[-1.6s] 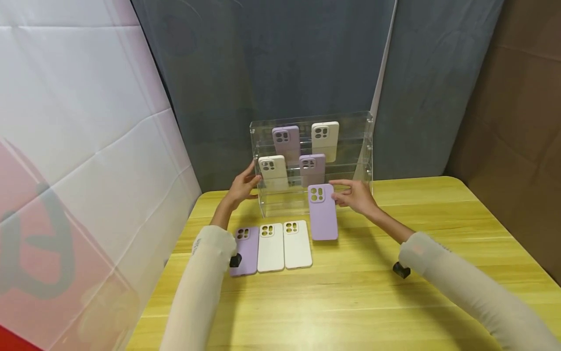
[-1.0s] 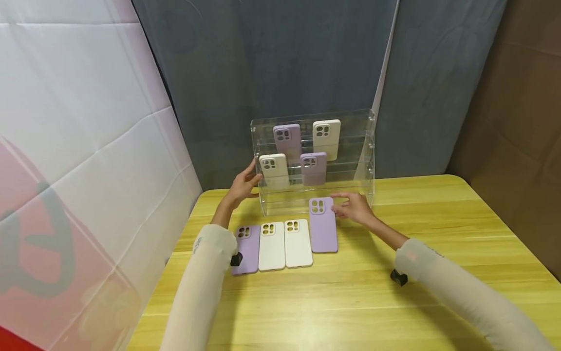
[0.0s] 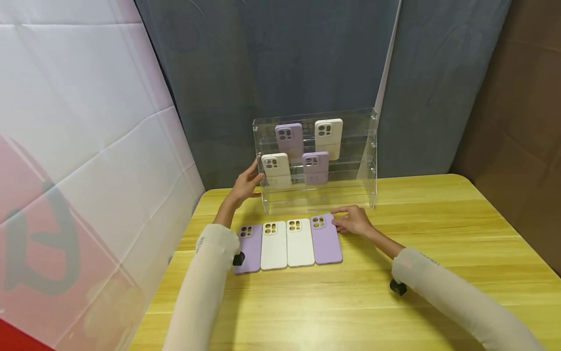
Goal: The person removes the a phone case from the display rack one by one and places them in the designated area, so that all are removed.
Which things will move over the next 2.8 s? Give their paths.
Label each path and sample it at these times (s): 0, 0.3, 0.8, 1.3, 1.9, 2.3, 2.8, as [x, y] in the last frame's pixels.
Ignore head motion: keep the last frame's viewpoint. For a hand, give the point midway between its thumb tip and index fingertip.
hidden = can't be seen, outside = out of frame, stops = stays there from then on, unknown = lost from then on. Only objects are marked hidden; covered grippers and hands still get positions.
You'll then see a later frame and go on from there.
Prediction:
right hand: [319, 217] [320, 217] [321, 220] [322, 216] [319, 191] [321, 178] [318, 159]

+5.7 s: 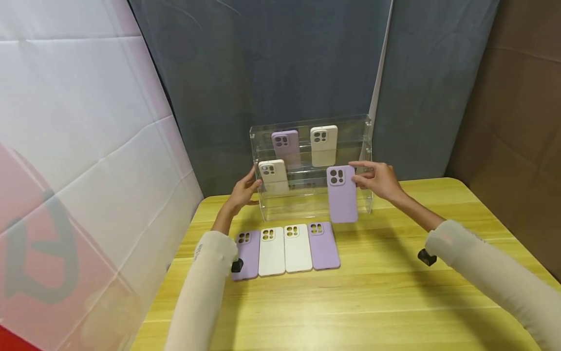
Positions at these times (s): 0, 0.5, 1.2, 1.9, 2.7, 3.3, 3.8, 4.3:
purple phone case: [342, 194] [346, 212] [350, 230] [349, 239] [349, 241] stops
right hand: [338, 172] [341, 190] [343, 208] [340, 218] [341, 220] [342, 223] [333, 208] [312, 186]

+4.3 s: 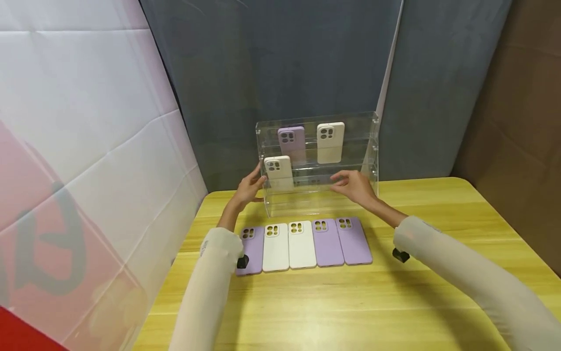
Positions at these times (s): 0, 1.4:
right hand: [317, 183] [277, 163]

